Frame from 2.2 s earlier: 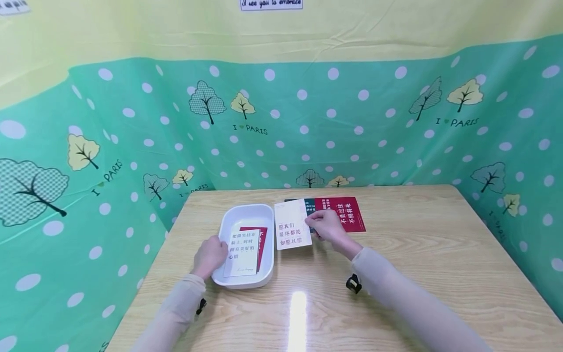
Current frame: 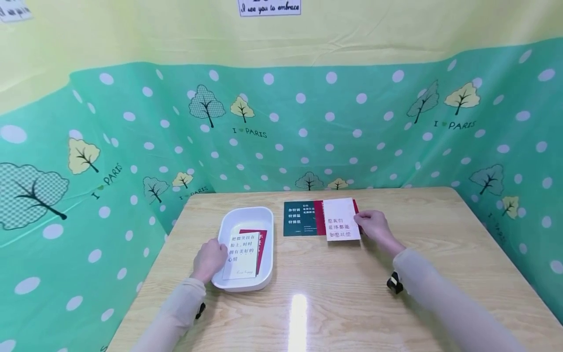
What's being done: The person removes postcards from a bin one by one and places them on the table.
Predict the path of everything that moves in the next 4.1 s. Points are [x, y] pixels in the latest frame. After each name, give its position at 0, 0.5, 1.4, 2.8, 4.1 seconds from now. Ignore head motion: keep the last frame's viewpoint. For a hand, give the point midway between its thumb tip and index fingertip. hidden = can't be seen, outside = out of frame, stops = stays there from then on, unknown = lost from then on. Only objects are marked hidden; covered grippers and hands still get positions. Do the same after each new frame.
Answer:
pale pink postcard with red text: [341, 219] [357, 214] [364, 213] stops
right hand: [354, 218] [371, 212] [377, 211] stops

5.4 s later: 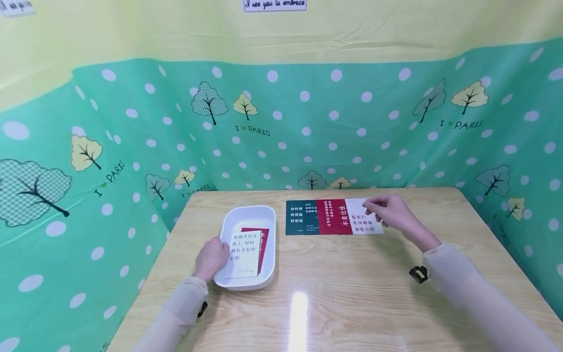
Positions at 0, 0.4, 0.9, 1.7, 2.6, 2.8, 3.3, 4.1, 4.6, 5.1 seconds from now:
right hand: [364, 206] [338, 195] [291, 192] [245, 238] [242, 238] [238, 239] [242, 243] [246, 248] [248, 247] [255, 243]

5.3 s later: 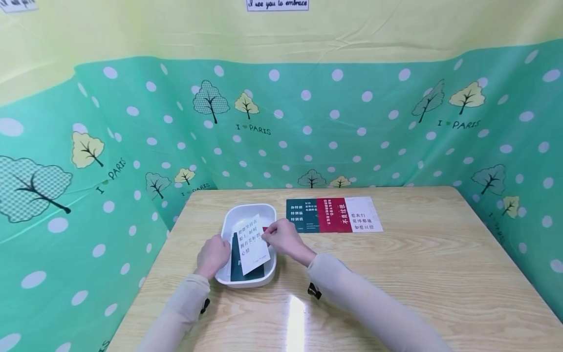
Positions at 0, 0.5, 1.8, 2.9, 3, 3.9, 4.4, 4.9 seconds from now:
white postcard with grey-green text: [252, 244] [258, 242] [285, 242] [303, 258] stops
right hand: [259, 239] [267, 239] [298, 242] [315, 259] [315, 261] [312, 275] [310, 290] [308, 287]

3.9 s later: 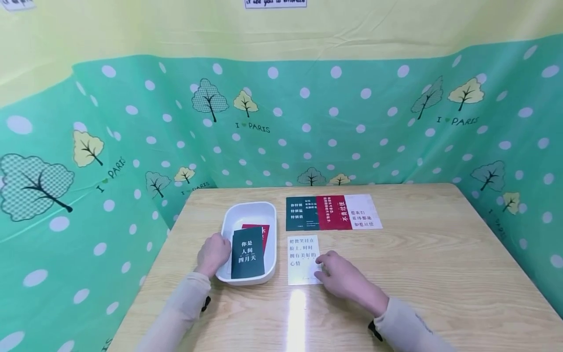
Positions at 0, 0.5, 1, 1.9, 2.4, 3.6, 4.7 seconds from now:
right hand: [312, 273] [310, 287] [308, 284] [306, 283] [306, 284] [307, 281] [282, 212]

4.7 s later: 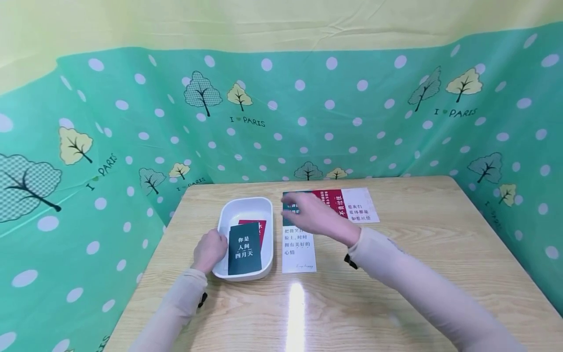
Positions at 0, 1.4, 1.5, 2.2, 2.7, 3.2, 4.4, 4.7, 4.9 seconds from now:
dark green postcard with large white characters: [245, 247] [241, 248] [241, 248] [235, 245] [238, 244] [242, 241] [266, 225] [277, 225] [283, 228]
right hand: [278, 208] [235, 232] [238, 231] [235, 232] [238, 235] [245, 234] [274, 220] [285, 219] [293, 223]

